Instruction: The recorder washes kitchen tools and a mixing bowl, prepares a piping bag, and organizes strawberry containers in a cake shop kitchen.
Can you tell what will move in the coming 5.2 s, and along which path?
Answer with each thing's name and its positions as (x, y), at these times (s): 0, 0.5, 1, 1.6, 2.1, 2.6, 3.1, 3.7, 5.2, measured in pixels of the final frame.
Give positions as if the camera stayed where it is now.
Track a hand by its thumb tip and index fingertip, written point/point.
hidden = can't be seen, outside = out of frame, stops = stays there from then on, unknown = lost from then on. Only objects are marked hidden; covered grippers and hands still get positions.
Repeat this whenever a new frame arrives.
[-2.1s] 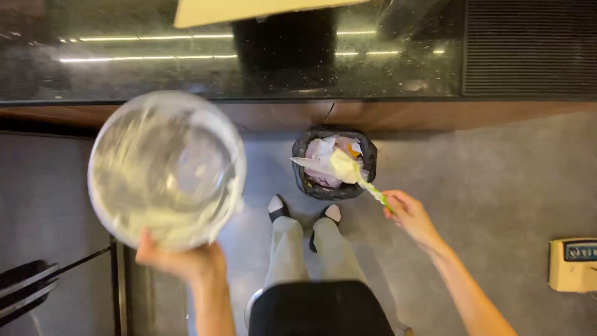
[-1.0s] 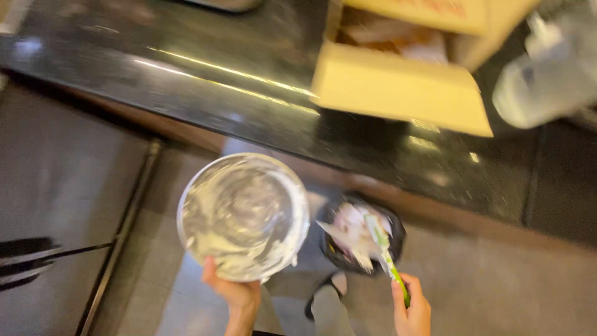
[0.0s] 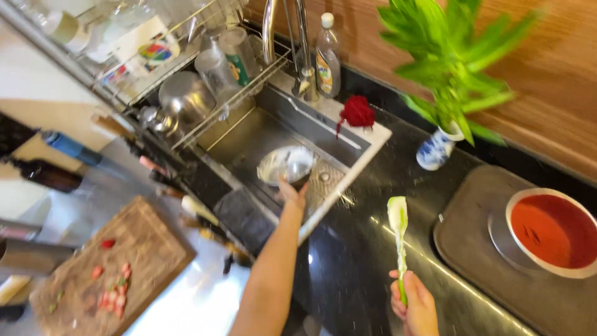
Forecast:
stainless steel mixing bowl: (285, 165) (279, 180) stops
green silicone spatula: (400, 247) (338, 167) (297, 154) (295, 170) (296, 173) (292, 170) (302, 173) (293, 167) (289, 172)
left hand: (280, 174)/(281, 184) (264, 177)/(252, 183) (290, 94)/(296, 101) (299, 164)/(304, 171) (288, 160)/(299, 169) (287, 159)/(298, 166) (298, 161)/(306, 172) (290, 160)/(302, 164) (285, 160)/(295, 167)
right hand: (407, 277)/(391, 277) (346, 183)/(334, 189) (302, 157)/(291, 163) (296, 170)/(293, 180) (293, 170)/(300, 177) (293, 167)/(291, 169) (299, 172)/(305, 178) (294, 170)/(295, 177) (289, 169)/(286, 173)

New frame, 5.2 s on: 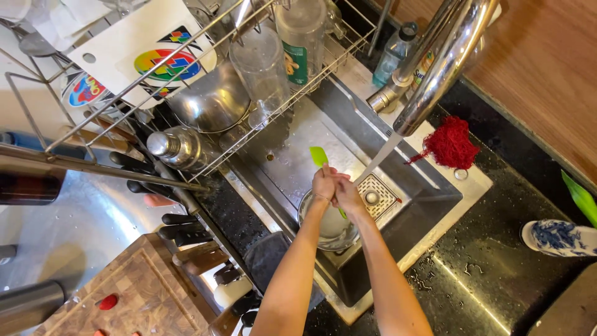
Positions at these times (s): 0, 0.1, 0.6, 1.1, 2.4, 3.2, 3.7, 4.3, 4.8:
stainless steel mixing bowl: (329, 220) (329, 220) (329, 220) (329, 220) (326, 209) (376, 304) hidden (411, 218) (432, 152)
green silicone spatula: (329, 181) (334, 184) (348, 214) (335, 182) (337, 168) (557, 81) hidden hidden hidden
red mesh dish scrubber: (451, 144) (451, 144) (451, 144) (451, 144) (451, 144) (451, 144) (451, 144) (451, 144) (365, 156)
left hand: (325, 162)/(335, 170) (331, 162)/(339, 172) (340, 168)/(337, 177) (331, 160)/(341, 164) (309, 194)/(301, 193) (359, 166)/(362, 160) (363, 155)/(355, 163) (332, 142)/(322, 150) (331, 144)/(320, 159)
right hand: (333, 182)/(327, 183) (337, 189)/(335, 189) (353, 222)/(358, 227) (335, 166)/(328, 167) (336, 167)/(329, 171) (546, 88)/(520, 80) unknown

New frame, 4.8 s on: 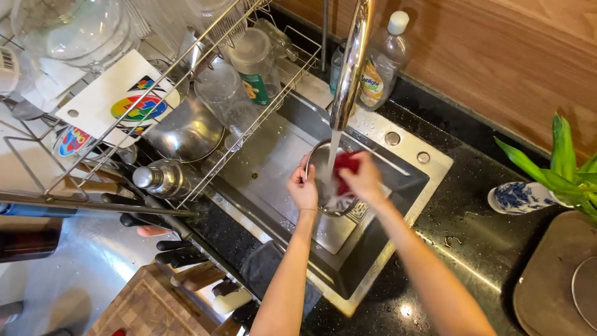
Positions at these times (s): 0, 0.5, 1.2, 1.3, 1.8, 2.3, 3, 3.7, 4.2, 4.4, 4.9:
stainless steel mixing bowl: (334, 177) (335, 182) (330, 179) (331, 179) (332, 190) (331, 187) (303, 184) (331, 187) (329, 189) (325, 189) (331, 193)
red mesh dish scrubber: (346, 170) (324, 177) (348, 175) (346, 190) (316, 206) (343, 168) (323, 173) (321, 188) (326, 188) (312, 204) (309, 198)
left hand: (312, 165)/(305, 180) (308, 172)/(300, 188) (307, 172)/(302, 192) (306, 176)/(304, 194) (301, 180)/(300, 197) (308, 187)/(305, 195) (281, 187)/(285, 180) (302, 193)/(295, 198) (301, 194)/(296, 200) (292, 180)/(290, 198) (301, 194)/(300, 192)
right hand: (342, 168)/(351, 160) (322, 177)/(323, 164) (341, 186)/(342, 179) (315, 200)/(320, 191) (313, 197)/(311, 193) (335, 176)/(342, 161) (323, 165)/(320, 164) (314, 193)/(328, 168) (330, 169)/(333, 172) (307, 205)/(303, 196) (309, 199)/(303, 185)

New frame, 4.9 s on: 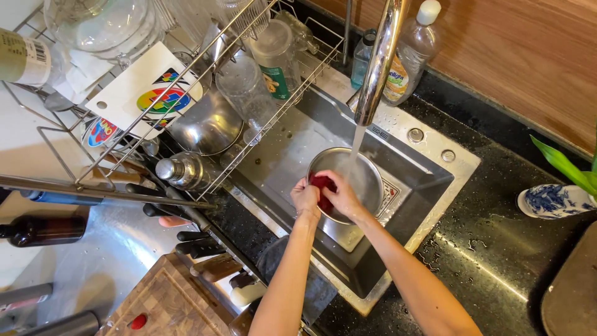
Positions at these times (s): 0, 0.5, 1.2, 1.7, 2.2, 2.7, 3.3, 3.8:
stainless steel mixing bowl: (345, 185) (336, 181) (337, 184) (353, 189) (327, 193) (338, 188) (348, 186) (349, 163)
red mesh dish scrubber: (323, 189) (350, 175) (357, 191) (365, 159) (328, 172) (362, 202) (361, 215) (452, 93)
left hand: (314, 185)/(314, 183) (314, 184)/(312, 188) (353, 196)/(342, 198) (352, 180)/(349, 171) (311, 166)/(323, 172) (329, 179)/(327, 183) (350, 174)/(346, 173) (353, 191)/(363, 185)
right hand: (323, 190)/(317, 176) (346, 189)/(358, 166) (349, 163)/(344, 178) (356, 173)/(363, 158) (326, 176)/(332, 155) (374, 193)/(370, 187) (372, 184)/(359, 187) (470, 64)/(459, 77)

